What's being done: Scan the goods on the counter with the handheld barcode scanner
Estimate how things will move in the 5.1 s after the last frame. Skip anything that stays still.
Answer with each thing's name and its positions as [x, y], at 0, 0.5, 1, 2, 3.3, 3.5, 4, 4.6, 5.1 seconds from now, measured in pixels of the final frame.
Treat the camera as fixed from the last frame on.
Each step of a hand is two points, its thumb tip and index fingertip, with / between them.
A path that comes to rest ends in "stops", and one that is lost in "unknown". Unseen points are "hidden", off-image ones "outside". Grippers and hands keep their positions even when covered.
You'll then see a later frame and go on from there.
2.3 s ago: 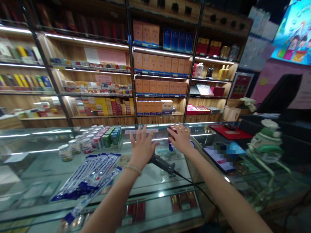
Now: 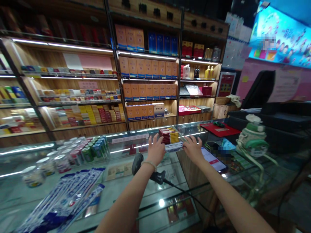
long blue and white packet: [174, 146] [150, 145] [125, 140] [119, 147] [116, 152] stops
left hand: [164, 151]/[165, 149] [147, 145]/[147, 144] [128, 141]/[127, 142] [125, 144]/[125, 147] [129, 149]/[130, 147] [129, 149]/[130, 148] [130, 149]/[131, 150] [133, 153]/[133, 146] [128, 152]/[130, 147]
right hand: [184, 146]/[182, 146] [171, 139]/[170, 140] [154, 137]/[152, 137] [146, 145]/[145, 141] [145, 146]/[145, 146] [145, 147]/[145, 145] [145, 150]/[144, 144] [144, 149]/[144, 144] [146, 148]/[146, 143]

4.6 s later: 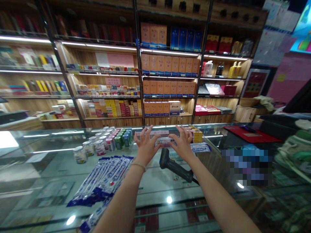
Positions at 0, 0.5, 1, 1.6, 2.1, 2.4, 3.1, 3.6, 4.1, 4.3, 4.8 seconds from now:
black handheld barcode scanner: [175, 167] [175, 167] [175, 167] [175, 167] [175, 167] [172, 164] [178, 151] [179, 152] [174, 156] [173, 158] [177, 164]
long blue and white packet: [164, 140] [163, 139] [161, 137] [160, 137] [160, 138] [160, 138] stops
left hand: [159, 144]/[160, 138] [155, 143]/[157, 139] [154, 142]/[155, 138] [152, 142]/[152, 138] stops
right hand: [170, 142]/[169, 137] [171, 142]/[171, 137] [171, 140]/[170, 134] [168, 157]/[172, 147] [166, 171]/[172, 158] [169, 168]/[172, 160] [174, 159]/[175, 152] [176, 158]/[176, 154] [173, 159]/[175, 153] [171, 162]/[175, 156] [168, 165]/[174, 156]

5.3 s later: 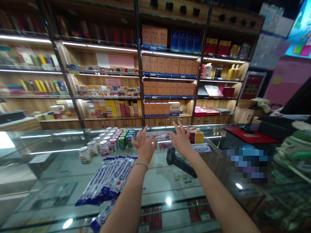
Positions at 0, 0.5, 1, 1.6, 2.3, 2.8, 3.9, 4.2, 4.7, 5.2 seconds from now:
long blue and white packet: [162, 137] [168, 138] [171, 138] [173, 139] [179, 138] [164, 139] [125, 182] [125, 181] [127, 178] [127, 178]
left hand: [156, 141]/[156, 138] [159, 141]/[160, 139] [161, 142]/[159, 142] [162, 145]/[160, 143] [160, 139]/[159, 140] [141, 142]/[141, 144] [116, 191]/[118, 195] [116, 190]/[116, 190] [118, 186]/[118, 180] [126, 176]/[123, 163]
right hand: [173, 139]/[168, 134] [175, 139]/[174, 137] [177, 137]/[177, 137] [180, 135]/[180, 135] [185, 133]/[183, 134] [171, 130]/[170, 130] [139, 157]/[138, 156] [137, 158]/[138, 156] [138, 158]/[137, 153] [137, 156]/[136, 144]

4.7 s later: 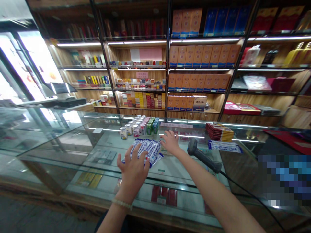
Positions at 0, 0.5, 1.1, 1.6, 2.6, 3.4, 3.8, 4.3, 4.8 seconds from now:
long blue and white packet: [225, 147] [225, 147] [225, 147] [225, 147] [225, 147] [226, 140] [227, 140] [228, 138] [216, 132]
left hand: [147, 158]/[147, 153] [153, 152]/[151, 142] [176, 140]/[175, 131] [197, 133]/[196, 126] [212, 133]/[211, 127] [212, 143]/[209, 138] [212, 142]/[209, 139] [211, 139]/[211, 139] [197, 130]/[198, 131]
right hand: [161, 141]/[160, 137] [161, 139]/[160, 129] [188, 131]/[186, 124] [218, 129]/[216, 122] [238, 135]/[236, 129] [238, 147]/[235, 141] [240, 146]/[238, 143] [242, 144]/[240, 144] [229, 135]/[227, 135]

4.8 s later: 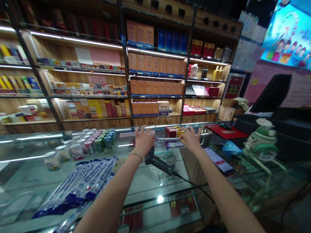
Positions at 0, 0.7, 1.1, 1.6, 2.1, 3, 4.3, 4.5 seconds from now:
long blue and white packet: [168, 139] [144, 137] [142, 139] [141, 138] [144, 144] [142, 142] [139, 142] [136, 142]
left hand: [154, 140]/[155, 141] [133, 140]/[133, 140] [131, 140]/[132, 141] [134, 143]/[130, 131] [137, 146]/[136, 136] [136, 145]/[138, 142] [134, 145]/[136, 141] [132, 145]/[133, 141]
right hand: [181, 139]/[180, 140] [161, 134]/[160, 136] [160, 137]/[158, 139] [159, 138]/[158, 139] [158, 139]/[156, 140] [155, 140]/[154, 136] [152, 140]/[152, 133] [153, 143]/[153, 134]

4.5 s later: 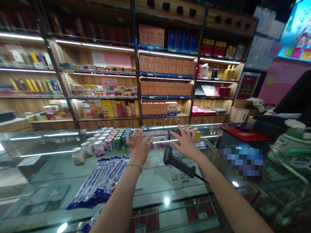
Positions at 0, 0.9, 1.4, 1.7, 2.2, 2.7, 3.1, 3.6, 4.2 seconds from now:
black handheld barcode scanner: [178, 164] [173, 160] [172, 160] [172, 160] [173, 158] [174, 160] [178, 164] stops
right hand: [171, 141]/[170, 132] [170, 164]/[174, 157] [171, 165]/[172, 156] [171, 166]/[173, 158] [171, 163]/[173, 158] [171, 165]/[175, 157] [169, 151]/[174, 137] [166, 140]/[162, 136] [168, 139]/[167, 138]

